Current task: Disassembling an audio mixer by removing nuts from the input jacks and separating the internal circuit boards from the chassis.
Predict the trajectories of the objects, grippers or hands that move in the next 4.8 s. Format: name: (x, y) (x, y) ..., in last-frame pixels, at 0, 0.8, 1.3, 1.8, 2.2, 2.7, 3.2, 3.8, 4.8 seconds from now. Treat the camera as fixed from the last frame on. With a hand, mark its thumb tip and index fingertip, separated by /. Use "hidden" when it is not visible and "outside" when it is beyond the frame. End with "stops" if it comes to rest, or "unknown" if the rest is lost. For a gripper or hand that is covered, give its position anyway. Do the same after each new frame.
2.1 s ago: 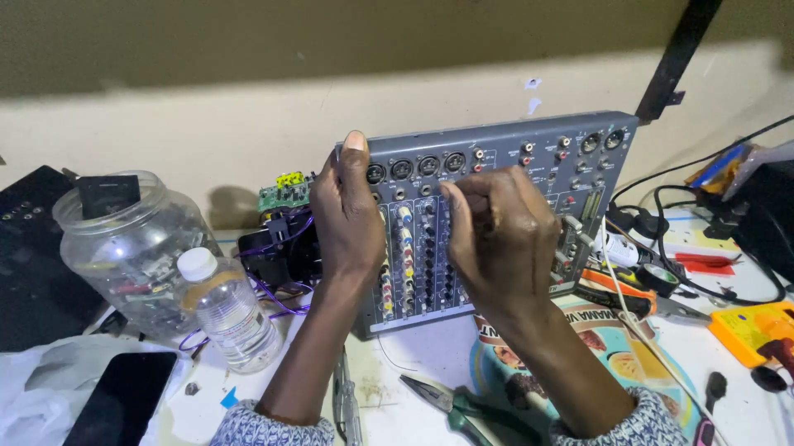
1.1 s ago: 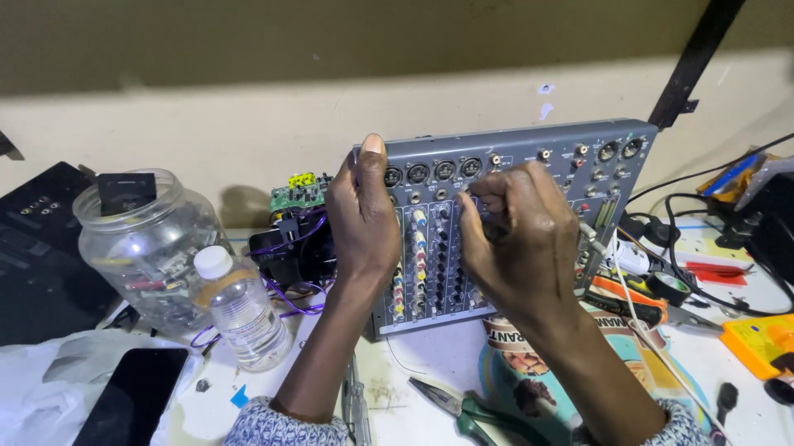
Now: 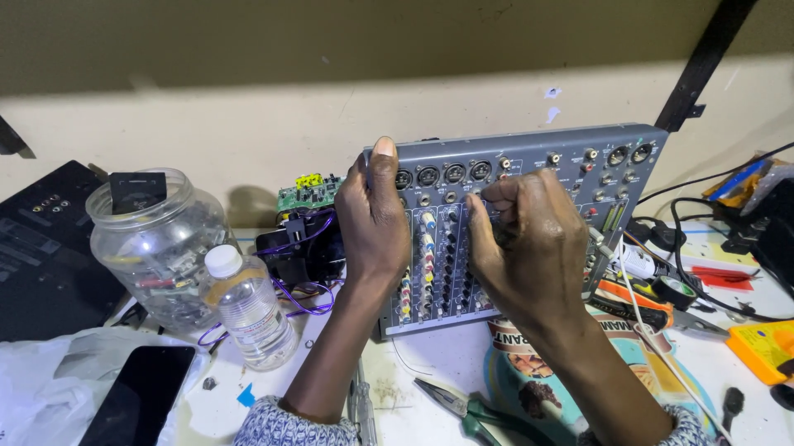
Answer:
left hand: (382, 147)/(399, 186) (382, 149)/(399, 187) (383, 149)/(398, 187) (382, 149)/(395, 190) (390, 144)/(397, 138) (386, 148)/(400, 139) (389, 149)/(396, 141) (391, 150)/(399, 144) (381, 153)/(406, 148)
right hand: (475, 197)/(493, 199) (477, 205)/(489, 196) (478, 208)/(481, 199) (472, 203)/(487, 216) (385, 329)/(378, 336) (345, 397)/(329, 388) (489, 228)/(493, 216) (484, 227)/(490, 234) (506, 210)/(508, 206)

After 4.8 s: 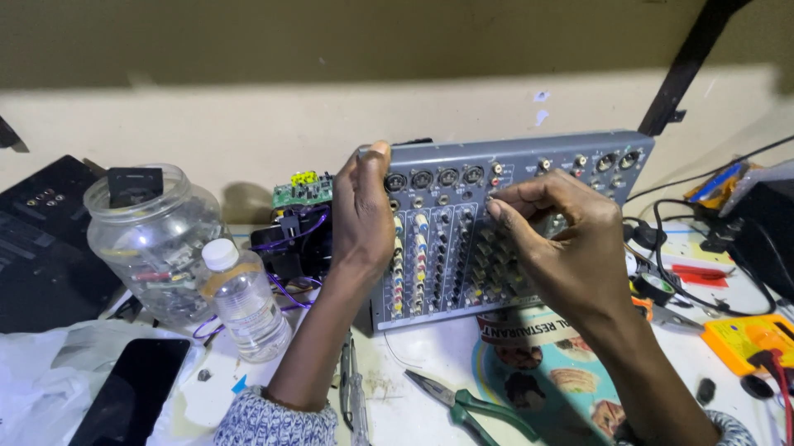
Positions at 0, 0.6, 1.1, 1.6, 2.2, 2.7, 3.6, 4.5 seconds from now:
clear-handled tester screwdriver: (356, 399) (343, 391) (452, 332) (564, 181) (536, 214) (525, 216) (500, 192) (491, 196)
left hand: (376, 151)/(400, 147) (377, 149)/(363, 119) (374, 151)/(400, 149) (389, 136)/(398, 172) (394, 139)/(386, 144) (399, 139)/(372, 152) (393, 144)/(416, 155) (395, 148)/(410, 166)
right hand: (494, 207)/(496, 203) (345, 429)/(350, 419) (472, 335)/(440, 322) (562, 183)/(564, 164) (528, 207)/(532, 211) (514, 226)/(519, 208) (526, 212)/(512, 200) (541, 242)/(507, 187)

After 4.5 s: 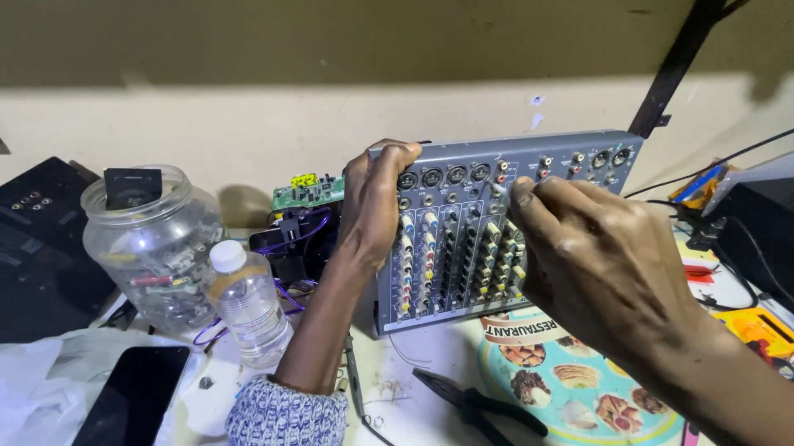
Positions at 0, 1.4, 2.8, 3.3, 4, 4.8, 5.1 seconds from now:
clear-handled tester screwdriver: (509, 196) (521, 201) (539, 215) (532, 212) (526, 196) (521, 203) (514, 184)
left hand: (408, 149)/(421, 168) (416, 148)/(416, 177) (420, 146)/(378, 110) (497, 216)/(464, 143) (479, 189)/(463, 148) (479, 199)/(450, 185) (485, 205)/(453, 185)
right hand: (553, 241)/(520, 187) (524, 219)/(541, 210) (525, 217)/(523, 204) (526, 219)/(518, 193) (525, 214)/(503, 206) (512, 197)/(509, 198) (500, 189)/(500, 195)

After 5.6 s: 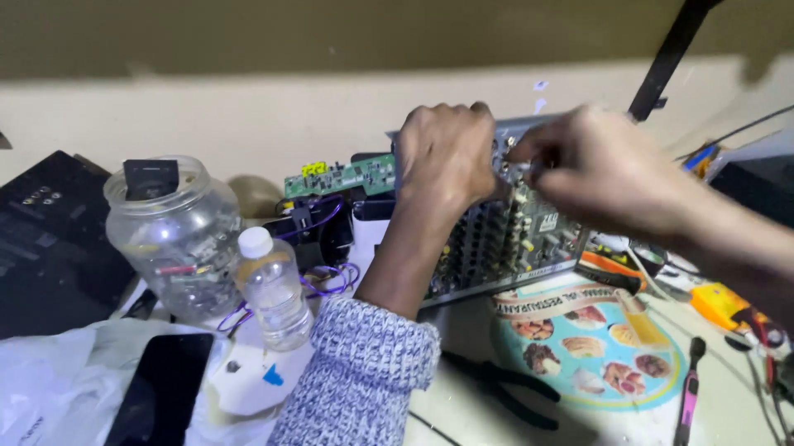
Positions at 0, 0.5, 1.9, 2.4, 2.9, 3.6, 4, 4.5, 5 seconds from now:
clear-handled tester screwdriver: (527, 166) (538, 152) (516, 169) (533, 175) (510, 169) (528, 175) (523, 173) (543, 196) (530, 175)
left hand: (510, 192)/(469, 140) (503, 185)/(468, 165) (480, 153)/(472, 144) (491, 178)/(464, 142) (491, 175)/(469, 135) (512, 186)/(467, 143) (472, 155)/(475, 128) (472, 169)/(476, 130) (479, 163)/(473, 144)
right hand: (556, 179)/(512, 180) (508, 168)/(510, 168) (514, 197)/(518, 166) (518, 171)/(517, 162) (538, 207)/(515, 177) (510, 174)/(513, 165) (546, 214)/(505, 178) (529, 182)/(514, 178) (543, 194)/(514, 194)

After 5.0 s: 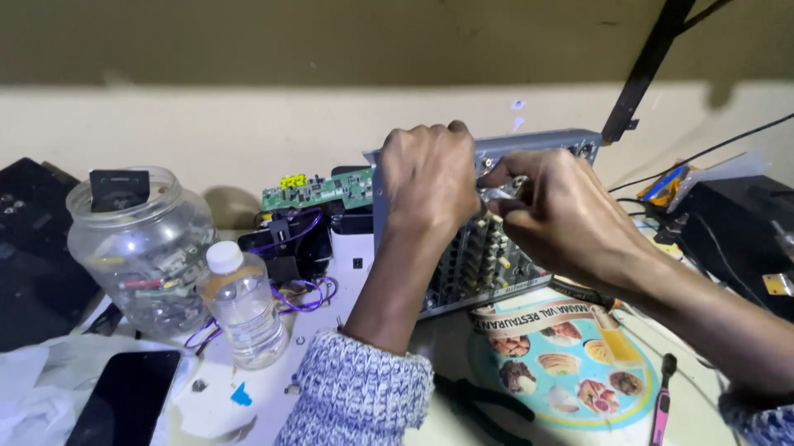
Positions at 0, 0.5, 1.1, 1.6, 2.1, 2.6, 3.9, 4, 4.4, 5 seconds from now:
grey audio mixer: (484, 227) (485, 228) (492, 229) (478, 230) (479, 232) (486, 234) (497, 228) stops
clear-handled tester screwdriver: (504, 195) (517, 198) (541, 224) (520, 197) (520, 204) (515, 199) (518, 212) (517, 210) (520, 210) (538, 217)
left hand: (456, 180)/(451, 162) (480, 205)/(445, 156) (435, 189)/(367, 161) (420, 203)/(415, 167) (418, 213)/(436, 134) (421, 225)/(452, 150) (453, 196)/(454, 142) (455, 198)/(452, 142) (455, 197)/(455, 144) (447, 219)/(413, 176)
right hand: (517, 214)/(489, 212) (510, 209)/(490, 189) (528, 214)/(508, 201) (500, 210)/(488, 197) (507, 203)/(503, 195) (552, 221)/(518, 223) (527, 218)/(505, 202) (525, 216)/(502, 200) (530, 214)/(508, 197) (528, 222)/(510, 204)

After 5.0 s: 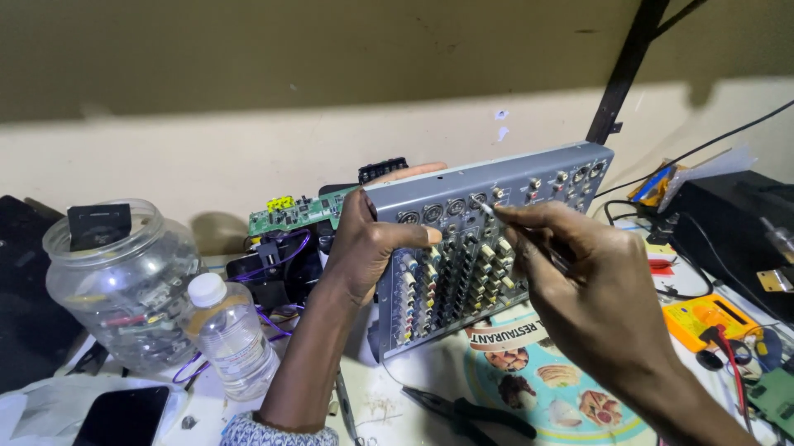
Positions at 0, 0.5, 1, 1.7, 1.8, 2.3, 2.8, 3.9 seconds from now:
grey audio mixer: (486, 248) (486, 255) (463, 253) (476, 257) (480, 258) (481, 252) stops
clear-handled tester screwdriver: (521, 233) (524, 236) (487, 205) (507, 213) (511, 211) (532, 214) (504, 214) (532, 215)
left hand: (431, 240)/(397, 196) (439, 244)/(450, 172) (415, 238)/(387, 201) (429, 257)/(450, 176) (431, 256)/(449, 176) (428, 241)/(399, 195) (430, 244)/(404, 196) (425, 239)/(398, 201)
right hand: (511, 239)/(492, 221) (511, 234)/(508, 216) (512, 246)/(474, 213) (517, 223)/(524, 233) (524, 225)/(511, 221) (526, 197)/(572, 265) (528, 239)/(518, 235) (502, 222)/(529, 190)

